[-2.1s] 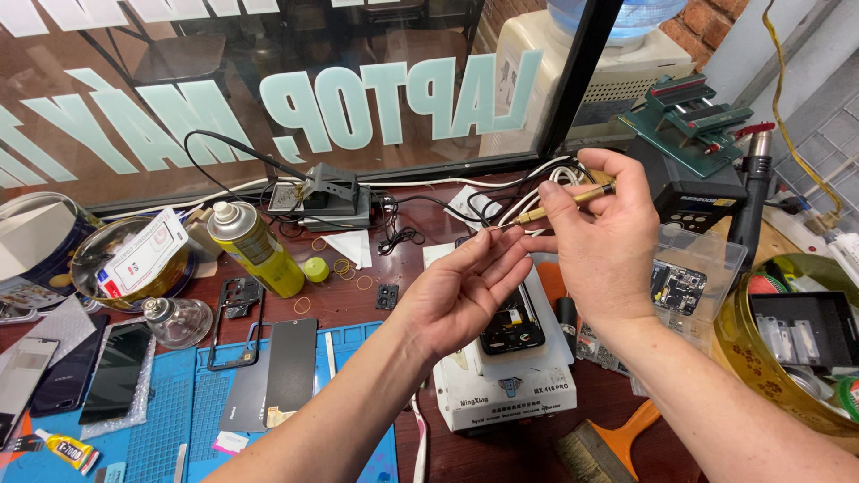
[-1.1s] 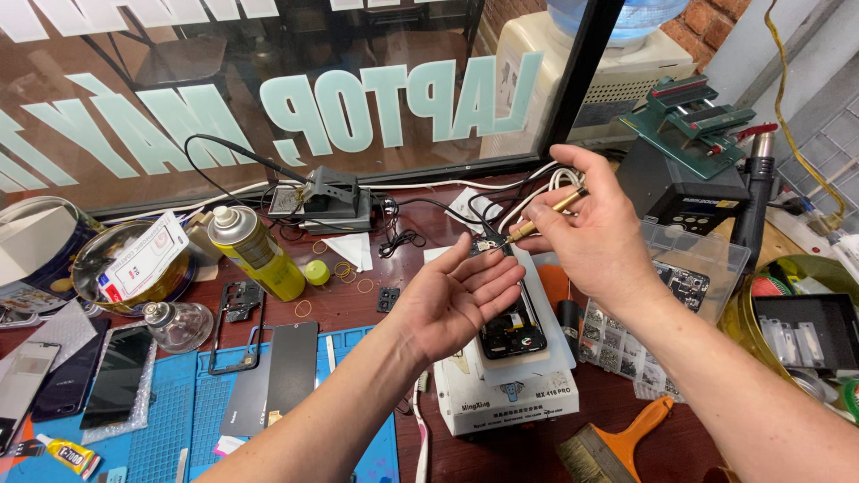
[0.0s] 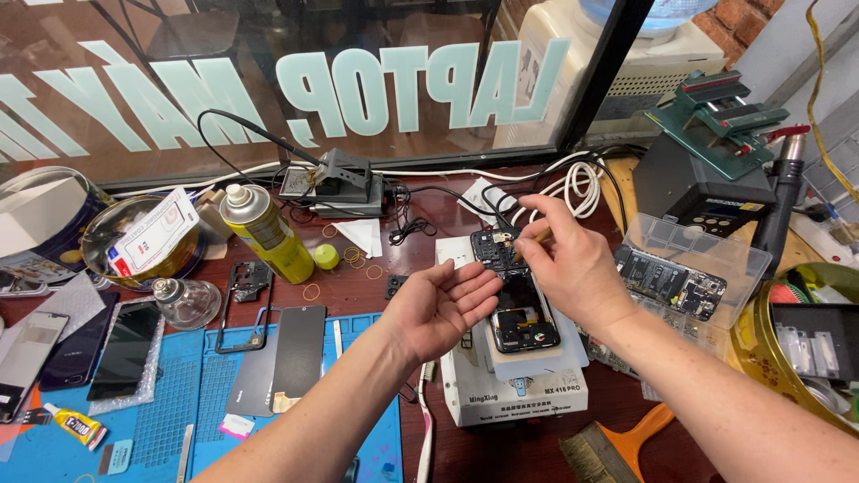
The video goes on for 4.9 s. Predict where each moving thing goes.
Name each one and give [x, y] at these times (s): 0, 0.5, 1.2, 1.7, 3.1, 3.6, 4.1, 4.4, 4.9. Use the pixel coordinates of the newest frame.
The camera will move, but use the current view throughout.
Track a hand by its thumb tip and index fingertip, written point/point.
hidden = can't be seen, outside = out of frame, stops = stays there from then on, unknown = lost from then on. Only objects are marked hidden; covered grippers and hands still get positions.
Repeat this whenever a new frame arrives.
brass precision screwdriver: [537, 237] [523, 227] [517, 227] [517, 221] [555, 203] [567, 183] [613, 143] [541, 174] [515, 196]
bunch of tiny screws: hidden hidden [421, 279] [428, 284] hidden hidden [447, 255] [455, 256] [462, 261]
left hand: [449, 263]/[482, 267] [430, 258]/[466, 262] [364, 211]/[471, 212] [374, 203]/[490, 214] [467, 216]/[499, 193] [460, 198]/[501, 185] [433, 178]/[514, 180] [385, 177]/[519, 179] [390, 183]/[526, 187]
right hand: [523, 242]/[526, 201] [524, 236]/[510, 213] [515, 242]/[514, 223] [509, 239]/[509, 203] [538, 210]/[563, 157] [552, 185]/[583, 137] [594, 139]/[652, 85] [530, 180]/[575, 106] [501, 199]/[541, 128]

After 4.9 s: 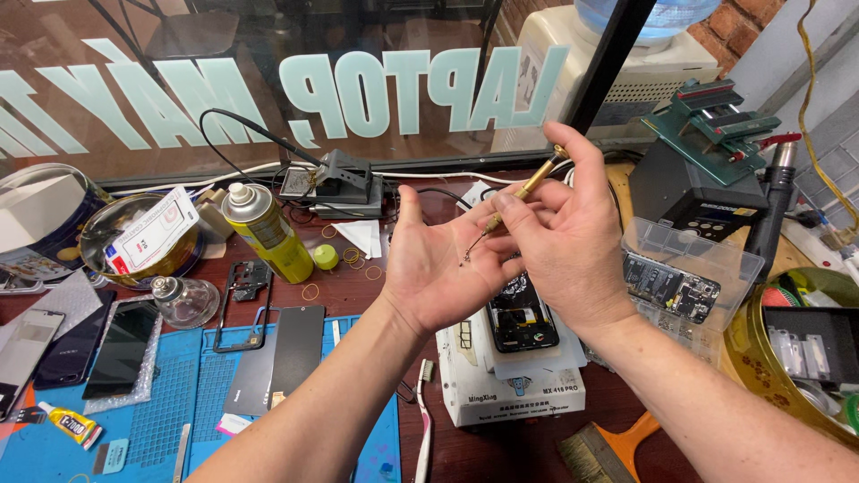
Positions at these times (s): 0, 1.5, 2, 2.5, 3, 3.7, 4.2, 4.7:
brass precision screwdriver: [518, 196] [569, 178] [559, 180] [551, 193] [524, 184] [494, 193] [491, 198] [483, 195]
left hand: [393, 182]/[529, 187] [494, 221]/[509, 223] [495, 229]/[510, 231] [487, 227]/[507, 238] [453, 242]/[483, 249] [454, 249]/[490, 261] [450, 249]/[489, 261] [440, 244]/[488, 260]
right hand: [504, 198]/[544, 129] [548, 171]/[602, 126] [542, 182]/[590, 117] [540, 192]/[580, 138] [510, 189]/[540, 139] [480, 203]/[493, 151] [485, 200]/[480, 175] [481, 202]/[472, 181]

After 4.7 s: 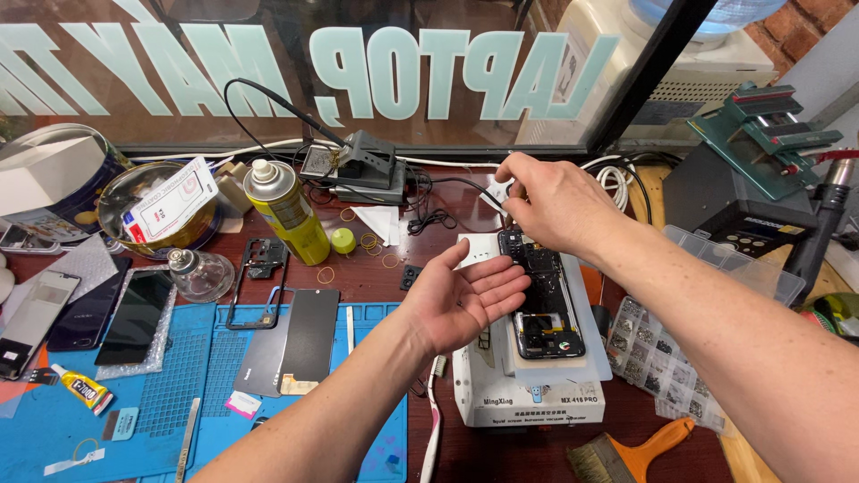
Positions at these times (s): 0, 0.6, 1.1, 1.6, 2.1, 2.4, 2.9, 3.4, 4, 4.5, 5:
brass precision screwdriver: [514, 192] [562, 172] [536, 204] [547, 205] [557, 208] [578, 203] [561, 209] [560, 208] [573, 233] [568, 237] [564, 235]
left hand: [463, 239]/[512, 259] [409, 208]/[511, 218] [420, 198]/[528, 217] [427, 201]/[526, 223] [442, 202]/[520, 219] [486, 250]/[484, 262] [496, 245]/[471, 260] [500, 243]/[474, 255] [498, 261]/[477, 269] [506, 264]/[477, 273] [507, 265]/[477, 274]
right hand: [512, 199]/[504, 177] [550, 170]/[578, 98] [530, 206]/[551, 138] [539, 205]/[561, 140] [547, 209]/[577, 153] [570, 199]/[613, 164] [552, 205]/[590, 173] [550, 206]/[584, 178] [566, 230]/[598, 200] [558, 234]/[591, 202] [555, 237]/[585, 195]

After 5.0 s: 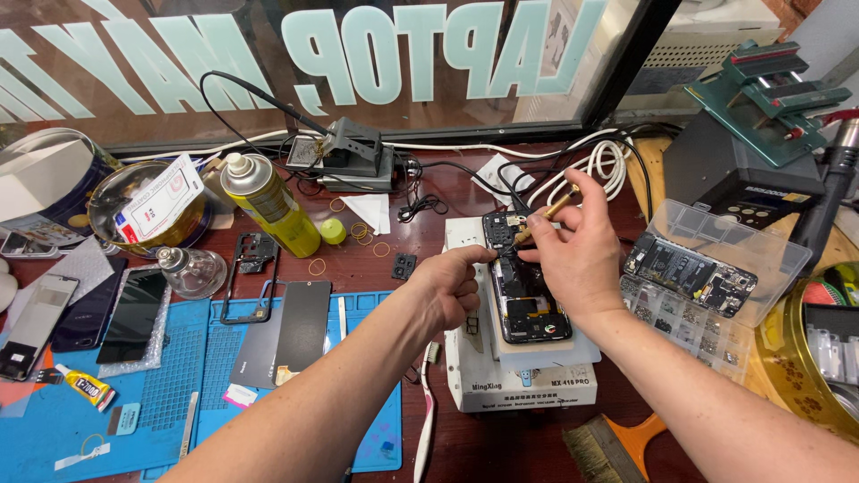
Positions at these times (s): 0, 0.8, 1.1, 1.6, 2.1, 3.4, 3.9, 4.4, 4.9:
brass precision screwdriver: [544, 217] [511, 218] [499, 212] [508, 219] [499, 223] [496, 191] [486, 246] [513, 276] [675, 281]
bunch of tiny screws: hidden hidden hidden [428, 267] [427, 271] [448, 267] [454, 255] hidden hidden
left hand: [491, 251]/[460, 261] [418, 221]/[452, 238] [402, 216]/[454, 226] [367, 205]/[460, 206] [358, 199]/[468, 205] [378, 188]/[503, 197] [379, 178]/[510, 190] [448, 184]/[566, 217] [548, 217]/[607, 241]
right hand: [534, 220]/[565, 175] [503, 227]/[483, 209] [498, 228]/[498, 213] [499, 234]/[503, 210] [493, 230]/[482, 196] [499, 175]/[499, 164] [458, 257]/[452, 234] [497, 277]/[504, 269] [643, 278]/[643, 284]

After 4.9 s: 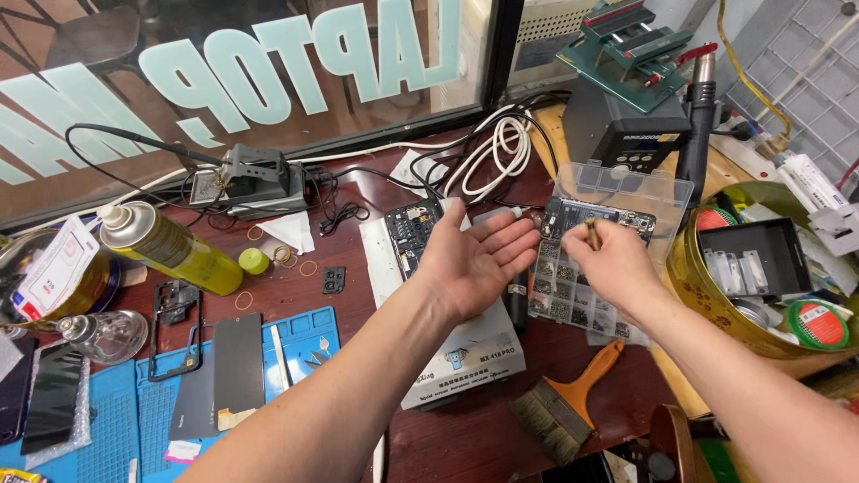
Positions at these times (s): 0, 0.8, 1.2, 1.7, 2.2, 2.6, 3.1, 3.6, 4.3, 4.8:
brass precision screwdriver: [592, 236] [587, 224] [582, 240] [591, 244] [624, 220] [635, 165] [509, 99] [484, 97] [441, 146] [430, 152]
left hand: [459, 201]/[518, 213] [507, 205]/[537, 213] [507, 206]/[536, 216] [506, 214]/[534, 222] [532, 230]/[554, 243] [543, 201]/[560, 196] [409, 184]/[438, 146] [401, 200]/[433, 143] [298, 167]/[439, 143] [299, 176]/[427, 153]
right hand: [563, 240]/[565, 246] [581, 223]/[578, 240] [570, 240]/[565, 254] [584, 238]/[576, 256] [643, 194]/[623, 214] [665, 128]/[631, 153] [506, 79]/[494, 75] [492, 68]/[475, 67] [425, 142]/[465, 64] [414, 147]/[454, 68]

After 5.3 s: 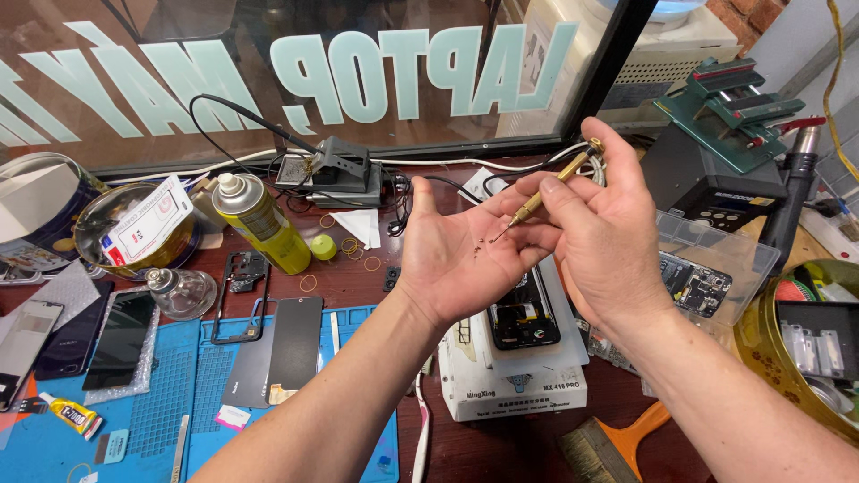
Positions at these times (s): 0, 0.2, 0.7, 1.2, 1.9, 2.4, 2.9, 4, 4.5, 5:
brass precision screwdriver: [549, 188] [561, 181] [582, 167] [579, 168] [563, 186] [577, 177] [572, 204] [553, 211] [535, 216] [537, 206]
left hand: [407, 172]/[551, 180] [441, 170]/[546, 184] [509, 214]/[528, 216] [506, 216]/[525, 225] [508, 232]/[524, 243] [476, 243]/[497, 242] [455, 250]/[472, 245] [461, 252]/[478, 246] [459, 246]/[477, 242] [448, 232]/[477, 235]
right hand: [553, 181]/[583, 122] [569, 173]/[598, 114] [577, 166]/[627, 100] [570, 163]/[623, 99] [556, 189]/[589, 127] [567, 181]/[600, 125] [558, 208]/[586, 159] [544, 214]/[575, 164] [534, 204]/[538, 178] [525, 217]/[530, 185]

